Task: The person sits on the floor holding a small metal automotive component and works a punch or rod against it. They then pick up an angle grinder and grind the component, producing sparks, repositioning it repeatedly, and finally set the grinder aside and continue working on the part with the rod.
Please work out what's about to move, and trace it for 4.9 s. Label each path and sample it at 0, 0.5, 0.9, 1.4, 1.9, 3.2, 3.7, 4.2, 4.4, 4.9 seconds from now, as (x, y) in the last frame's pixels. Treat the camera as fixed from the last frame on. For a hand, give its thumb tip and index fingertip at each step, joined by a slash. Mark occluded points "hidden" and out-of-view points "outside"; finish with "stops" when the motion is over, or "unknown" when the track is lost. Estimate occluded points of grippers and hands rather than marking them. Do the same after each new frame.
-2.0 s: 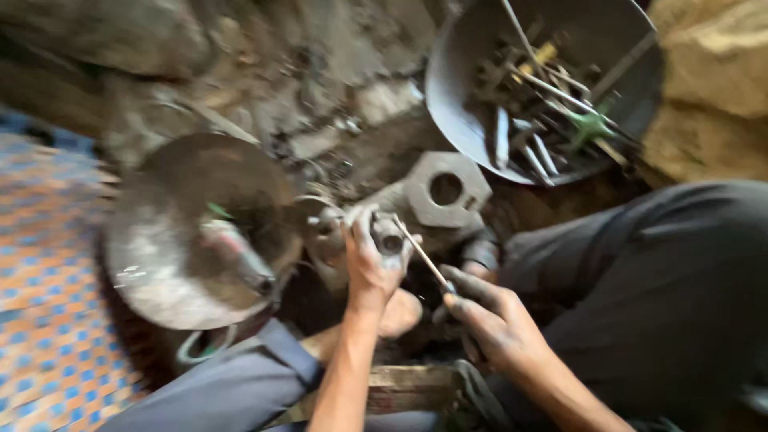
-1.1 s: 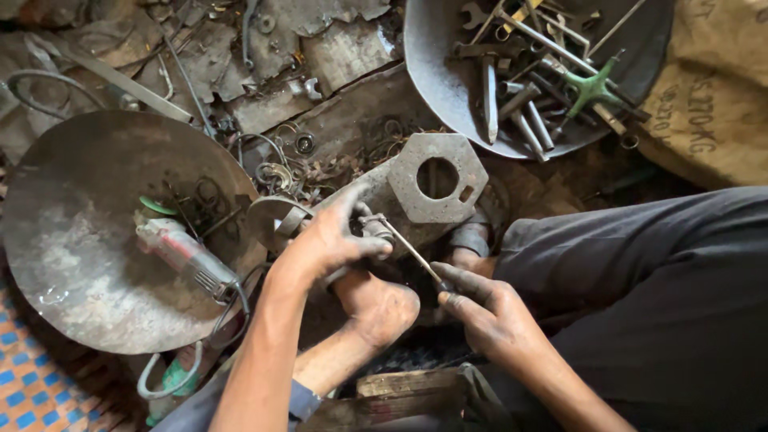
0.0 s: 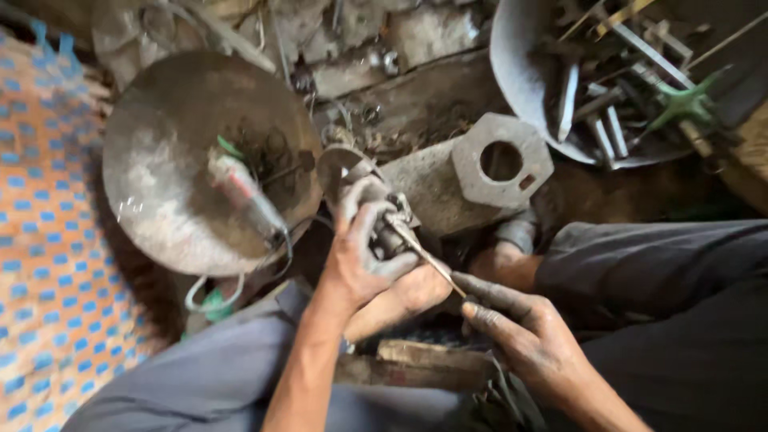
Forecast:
small metal automotive component: (394, 228) (396, 230) (358, 322) (357, 359) (360, 356) (366, 356) (363, 365) (366, 389) (367, 391) (353, 387)
long screwdriver with dark handle: (443, 271) (442, 280) (426, 375) (435, 402) (431, 381) (425, 410) (449, 427) outside outside outside
left hand: (409, 257)/(388, 210) (421, 257)/(393, 197) (408, 340)/(351, 293) (404, 363)/(354, 330) (402, 359)/(355, 325) (405, 363)/(362, 327) (408, 371)/(362, 335) (408, 393)/(362, 357) (409, 395)/(363, 358) (414, 394)/(355, 357)
right hand: (467, 312)/(453, 284) (463, 313)/(450, 285) (482, 413)/(456, 376) outside/(468, 405) outside/(465, 386) outside/(452, 407) outside/(477, 429) outside outside outside/(487, 427)

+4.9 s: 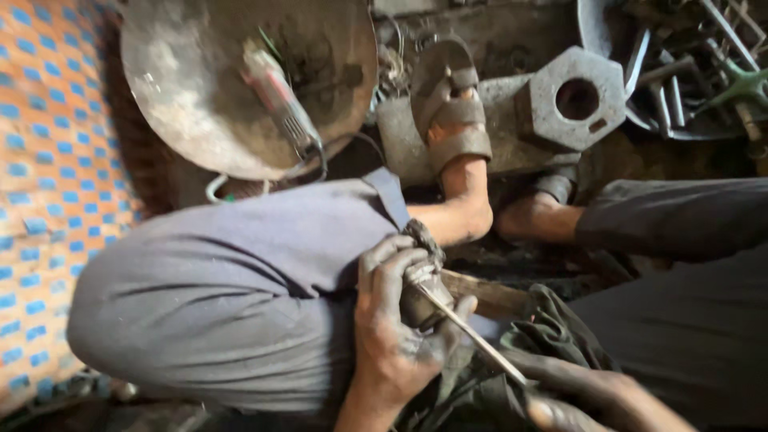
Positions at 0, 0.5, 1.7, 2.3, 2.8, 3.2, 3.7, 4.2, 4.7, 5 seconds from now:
small metal automotive component: (422, 278) (453, 310) (472, 128) (489, 127) stops
long screwdriver with dark handle: (492, 350) (523, 236) (642, 114) (623, 40) stops
red angle grinder with green disc: (280, 98) (280, 98) (280, 98) (280, 98) (273, 104) (282, 57) outside outside outside (747, 26)
left hand: (473, 299)/(423, 253) (482, 343)/(442, 274) (468, 168)/(477, 83) (494, 162)/(477, 74) (302, 88)/(260, 98) (322, 94)/(275, 82) (539, 66)/outside (607, 64)/outside (584, 142)/(683, 2) (515, 183)/(530, 76)
right hand: (534, 404)/(510, 356) (496, 301)/(478, 265) (609, 154)/(608, 162) (653, 65)/(657, 62) (586, 104)/(595, 86) (499, 131)/(506, 100) outside outside outside (697, 86)/(725, 21)

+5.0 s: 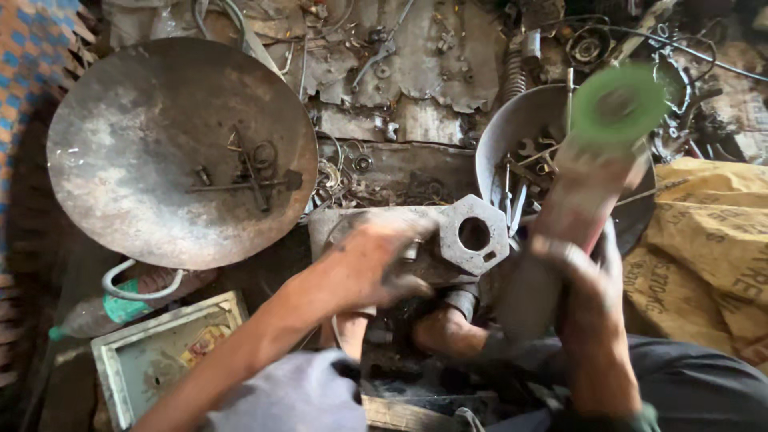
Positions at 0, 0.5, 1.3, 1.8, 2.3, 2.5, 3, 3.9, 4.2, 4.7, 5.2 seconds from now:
small metal automotive component: (412, 248) (405, 238) (439, 235) (457, 239) stops
red angle grinder with green disc: (574, 210) (524, 305) (528, 311) (518, 314) (513, 313) (515, 311) (517, 305) (516, 300) stops
left hand: (426, 299)/(440, 213) (394, 271)/(402, 205) (439, 270)/(436, 198) (446, 270)/(463, 200) (447, 277)/(459, 199) (447, 274)/(459, 200) (446, 272)/(460, 202) (451, 271)/(461, 201) (452, 272)/(463, 199) (451, 271)/(461, 199) (446, 268)/(460, 197)
right hand: (549, 244)/(563, 202) (509, 337)/(520, 305) (504, 340)/(524, 310) (497, 343)/(524, 309) (493, 341)/(528, 304) (495, 339)/(531, 302) (493, 334)/(539, 298) (493, 328)/(540, 290) stops

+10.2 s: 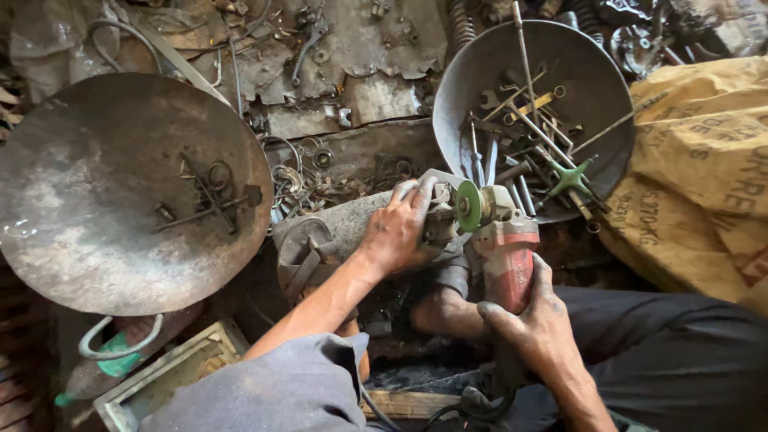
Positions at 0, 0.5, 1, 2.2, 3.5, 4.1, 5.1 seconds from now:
small metal automotive component: (439, 217) (441, 215) (441, 216) (439, 223) (449, 225) (455, 226) (456, 226)
red angle grinder with green disc: (508, 271) (511, 269) (508, 272) (506, 276) (516, 283) (522, 282) (523, 283)
left hand: (438, 244)/(427, 171) (435, 243)/(429, 171) (440, 249)/(425, 173) (433, 256)/(438, 186) (441, 258)/(439, 185) (449, 258)/(446, 188) (445, 256)/(449, 185)
right hand: (486, 307)/(536, 253) (488, 304)/(536, 251) (488, 308)/(530, 259) (484, 311)/(529, 262) (494, 322)/(540, 270) (497, 317)/(544, 265) (499, 317)/(547, 264)

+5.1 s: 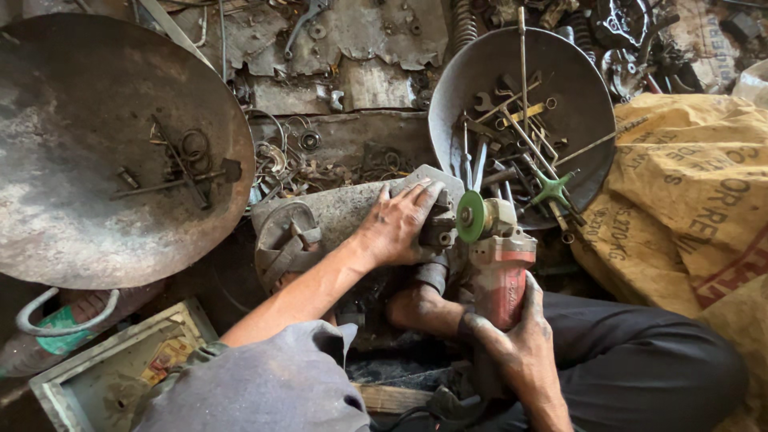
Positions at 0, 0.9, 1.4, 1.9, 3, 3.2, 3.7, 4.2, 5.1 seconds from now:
left hand: (426, 253)/(437, 182) (431, 253)/(436, 182) (436, 244)/(437, 182) (428, 243)/(436, 182) (429, 226)/(441, 177) (427, 246)/(436, 182) (430, 241)/(438, 179) (429, 211)/(443, 174) (443, 243)/(433, 176)

